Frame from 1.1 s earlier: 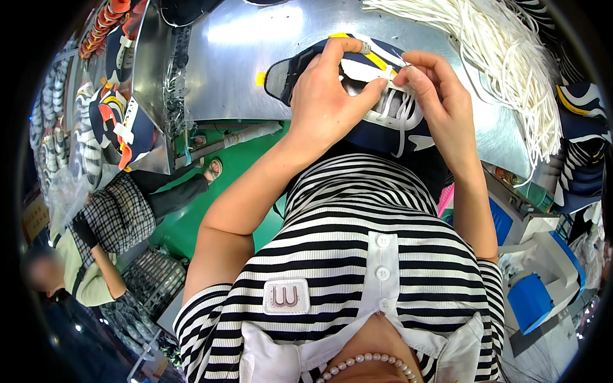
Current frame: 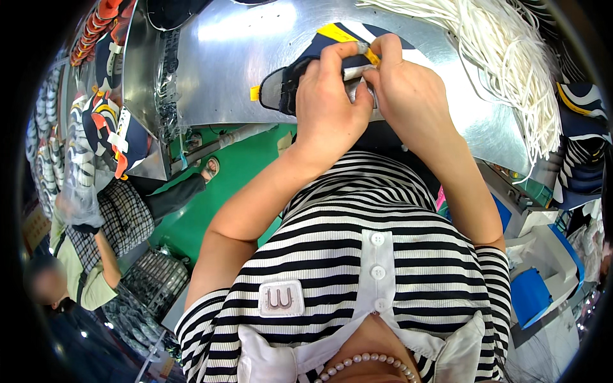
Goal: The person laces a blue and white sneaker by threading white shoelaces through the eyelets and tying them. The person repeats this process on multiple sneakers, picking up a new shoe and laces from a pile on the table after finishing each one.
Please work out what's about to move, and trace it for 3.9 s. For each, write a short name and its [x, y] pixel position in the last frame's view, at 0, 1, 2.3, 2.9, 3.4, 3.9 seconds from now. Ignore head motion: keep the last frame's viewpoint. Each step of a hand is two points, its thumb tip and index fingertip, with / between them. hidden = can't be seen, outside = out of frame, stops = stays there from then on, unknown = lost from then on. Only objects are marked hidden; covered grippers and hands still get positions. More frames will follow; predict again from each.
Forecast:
blue and white sneaker: [349, 77] [361, 72] [372, 51] [371, 60] [391, 13] [364, 53]
white shoelace: [369, 94] [377, 87] [396, 70] [409, 79] [416, 59] [414, 62]
small lacing hook tool: hidden hidden [439, 168] [416, 140] [431, 77] [445, 69]
left hand: [360, 86]/[347, 52] [366, 84]/[356, 47] [385, 75]/[383, 62] [382, 74]/[385, 56] [398, 75]/[409, 62] [373, 70]/[370, 56]
right hand: [372, 77]/[384, 65] [382, 72]/[391, 55] [415, 160]/[416, 149] [387, 160]/[383, 151] [413, 76]/[407, 72] [419, 67]/[418, 59]

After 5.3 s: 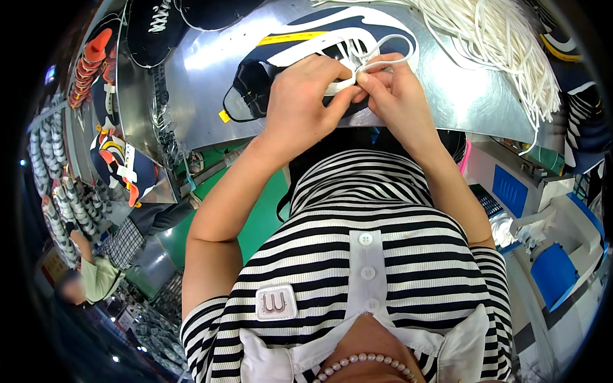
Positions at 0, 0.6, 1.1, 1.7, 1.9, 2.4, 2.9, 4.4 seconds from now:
blue and white sneaker: [324, 61] [324, 75] [333, 77] [317, 80] [317, 82] [318, 83] [321, 83] [315, 74]
white shoelace: [369, 56] [353, 99] [352, 90] [350, 80] [352, 78] [352, 81] [351, 85] [346, 75]
small lacing hook tool: [379, 70] [354, 75] [361, 64] [370, 49] [373, 47] [392, 71] hidden [372, 97]
left hand: [352, 90]/[344, 80] [332, 104]/[334, 98] [345, 107]/[340, 95] [340, 72]/[304, 50] [347, 74]/[307, 50] [339, 71]/[307, 46] [324, 79]/[306, 49] [321, 105]/[311, 91]
right hand: [359, 81]/[367, 79] [358, 83]/[352, 71] unknown

